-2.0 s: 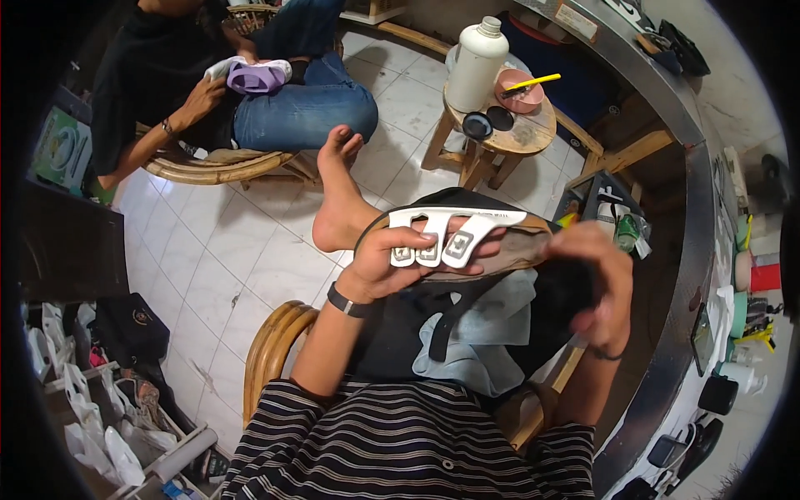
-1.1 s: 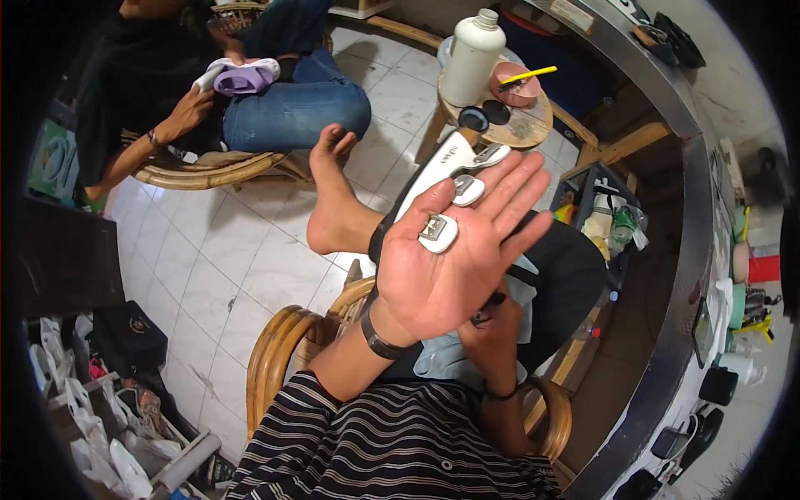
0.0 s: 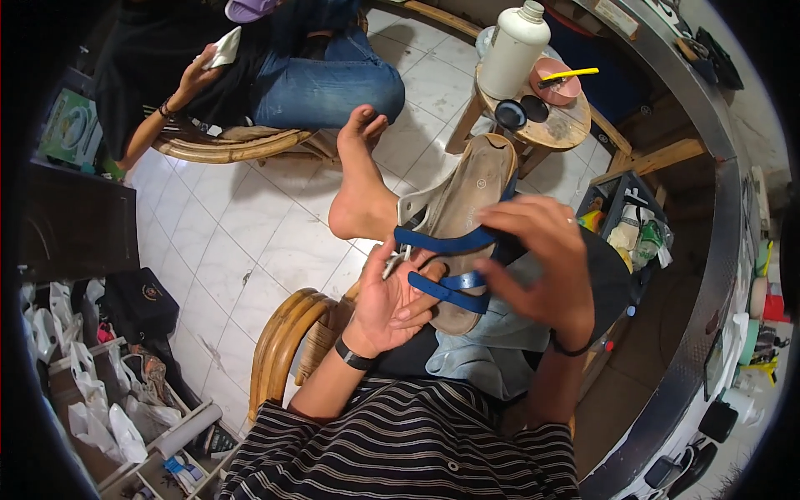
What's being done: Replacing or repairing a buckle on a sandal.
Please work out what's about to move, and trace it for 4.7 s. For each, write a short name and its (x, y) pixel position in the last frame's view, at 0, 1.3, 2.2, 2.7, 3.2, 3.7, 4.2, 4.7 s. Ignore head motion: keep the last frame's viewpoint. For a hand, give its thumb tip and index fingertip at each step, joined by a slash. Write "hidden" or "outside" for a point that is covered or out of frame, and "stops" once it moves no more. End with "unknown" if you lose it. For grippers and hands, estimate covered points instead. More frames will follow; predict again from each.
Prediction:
blue and white three-strap sandal: (465, 232) (464, 258) stops
left hand: (387, 234)/(447, 241) (486, 280)/(489, 243) (465, 273)/(468, 237) (463, 276)/(468, 241) (459, 281)/(461, 240) (464, 280)/(466, 244) (464, 278)/(467, 245) (469, 277)/(473, 245)
right hand: (484, 258)/(490, 222) (521, 278)/(540, 240) (503, 273)/(507, 249) (496, 278)/(506, 248) (477, 283)/(486, 250) (489, 287)/(498, 255) (490, 273)/(495, 249) (484, 281)/(489, 253)

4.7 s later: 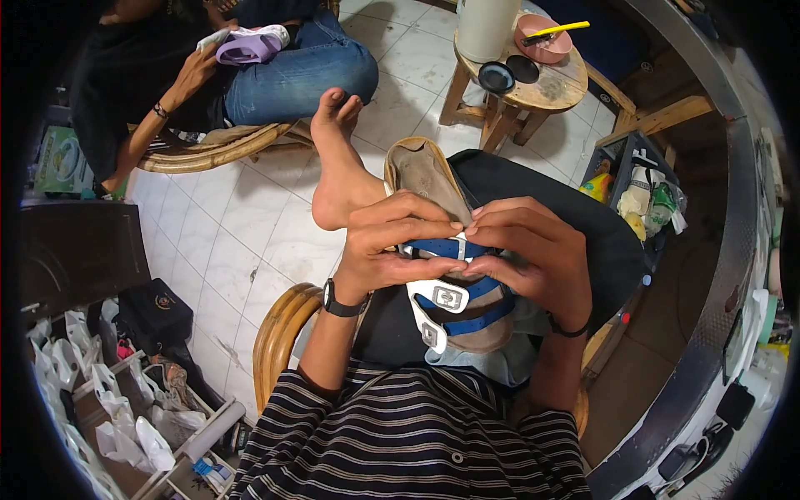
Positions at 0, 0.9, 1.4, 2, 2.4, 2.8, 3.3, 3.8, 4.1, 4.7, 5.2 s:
blue and white three-strap sandal: (448, 250) (453, 245) (456, 246) (457, 246) (458, 245) (457, 246) (465, 246) (458, 247) (452, 250) (443, 250) (440, 251)
left hand: (457, 262)/(457, 227) (450, 255)/(435, 212) (456, 254)/(423, 199) (442, 245)/(434, 226) (439, 243)/(451, 228) (440, 240)/(440, 221) (465, 240)/(467, 226) (457, 248)/(453, 228) (441, 257)/(438, 229) (421, 262)/(412, 244) (425, 260)/(425, 244)
right hand: (472, 267)/(473, 236) (480, 253)/(476, 215) (474, 261)/(476, 226) (475, 255)/(481, 221) (465, 249)/(471, 213) (466, 248)/(469, 217) (494, 242)/(502, 213) (480, 244)/(484, 216) (463, 251)/(465, 222) (437, 260)/(438, 234) (440, 261)/(440, 235)

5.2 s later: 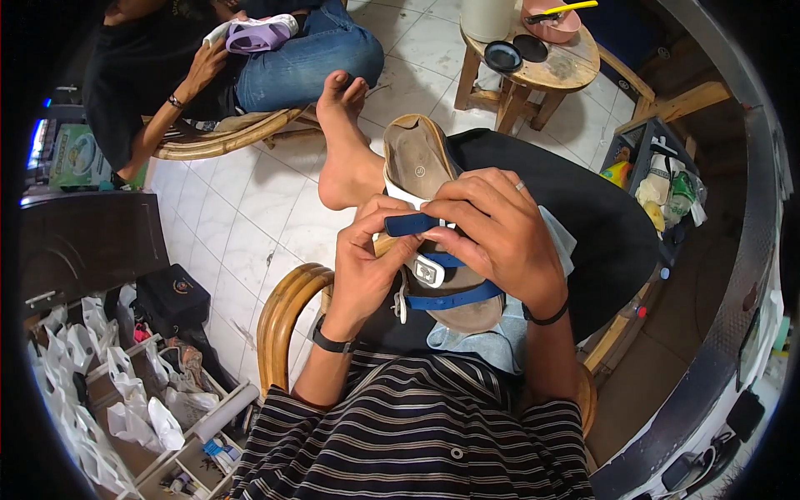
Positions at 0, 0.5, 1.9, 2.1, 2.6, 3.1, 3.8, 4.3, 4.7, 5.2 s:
blue and white three-strap sandal: (439, 229) (443, 229) (445, 220) (448, 218) (457, 219) (459, 218) (459, 219) (449, 217) (437, 221) (436, 217)
left hand: (426, 238)/(425, 222) (429, 229)/(429, 219) (440, 223)/(401, 155) (458, 228)/(414, 161) (473, 215)/(444, 159) (474, 209)/(419, 151) (478, 221)/(416, 185) (389, 197)/(344, 170) (415, 264)/(426, 230) (419, 242)/(416, 205)
right hand: (438, 238)/(437, 211) (437, 234)/(440, 203) (472, 229)/(480, 195) (465, 224)/(470, 182) (507, 207)/(503, 186) (487, 216)/(493, 183) (505, 198)/(515, 150) (489, 210)/(494, 178) (465, 223)/(474, 204) (462, 266)/(450, 229)

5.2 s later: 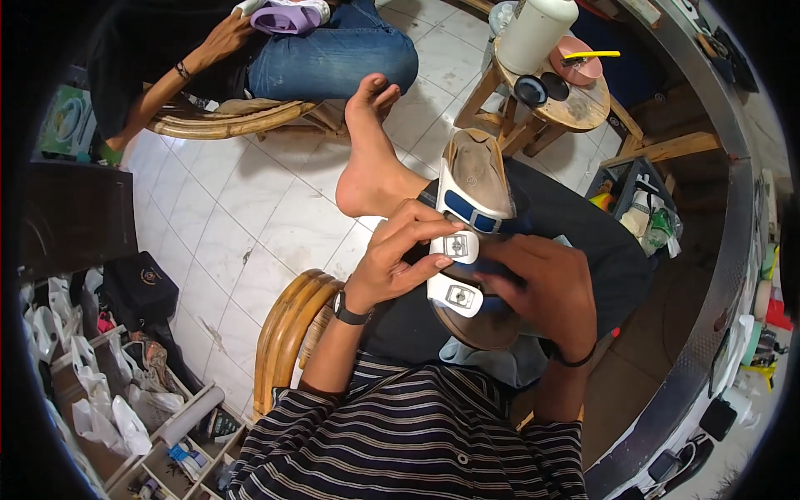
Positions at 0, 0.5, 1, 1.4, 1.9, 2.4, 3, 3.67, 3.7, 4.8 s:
blue and white three-strap sandal: (472, 237) (479, 239) (482, 240) (483, 238) (483, 238) (485, 238) (480, 241) (484, 242) (484, 242) (496, 241)
left hand: (450, 260)/(456, 224) (458, 263)/(468, 229) (468, 278)/(472, 234) (464, 275)/(475, 234) (464, 282)/(480, 242) (458, 282)/(471, 243) (451, 277)/(468, 247) (459, 277)/(478, 251) (459, 278)/(479, 251) (478, 281)/(466, 252)
right hand: (491, 285)/(488, 251) (513, 282)/(517, 232) (520, 283)/(521, 243) (508, 281)/(504, 243) (499, 279)/(498, 245) (502, 285)/(515, 260) (502, 285)/(509, 267) (495, 289)/(505, 264) (494, 289)/(504, 263) (488, 280)/(507, 255)

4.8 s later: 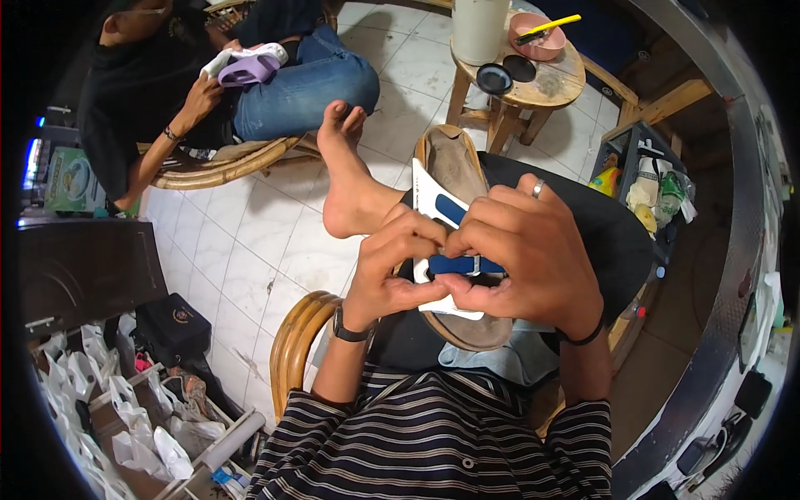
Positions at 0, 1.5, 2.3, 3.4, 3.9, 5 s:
left hand: (456, 282)/(434, 256) (469, 292)/(454, 262) (485, 286)/(459, 239) (465, 280)/(467, 258) (449, 281)/(438, 259) (448, 287)/(440, 265)
right hand: (454, 281)/(469, 254) (480, 279)/(486, 256) (515, 274)/(505, 261) (497, 261)/(498, 251) (490, 268)/(493, 247) (473, 275)/(482, 259)

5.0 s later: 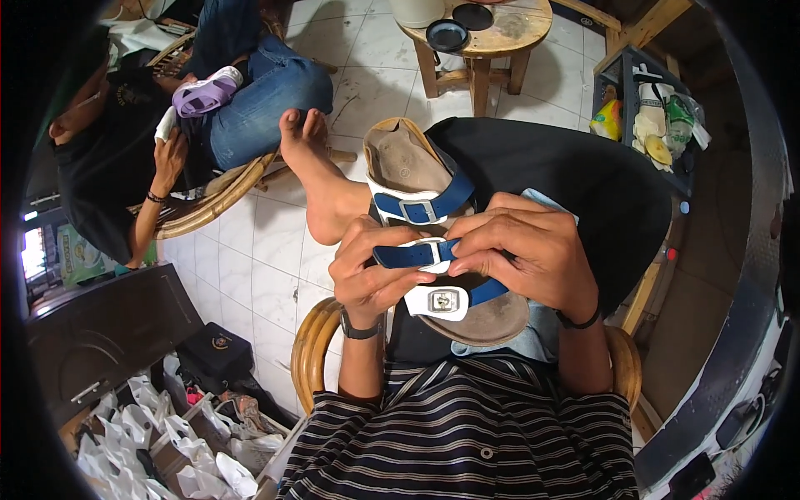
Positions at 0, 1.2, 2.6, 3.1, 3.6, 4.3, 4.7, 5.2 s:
blue and white three-strap sandal: (438, 232) (437, 227) (435, 227) (442, 227) (444, 227) (458, 227) (457, 228) (451, 219)
left hand: (438, 282)/(423, 261) (438, 281)/(418, 258) (446, 278)/(373, 246) (453, 278)/(379, 225) (456, 278)/(378, 224) (479, 241)/(401, 192) (480, 248)/(405, 193) (480, 232)/(411, 186)
right hand: (458, 267)/(463, 248) (424, 272)/(408, 242) (458, 273)/(451, 256) (470, 268)/(453, 253) (485, 259)/(477, 225) (499, 245)/(475, 219) (498, 253)/(492, 235) (491, 246)/(489, 227)

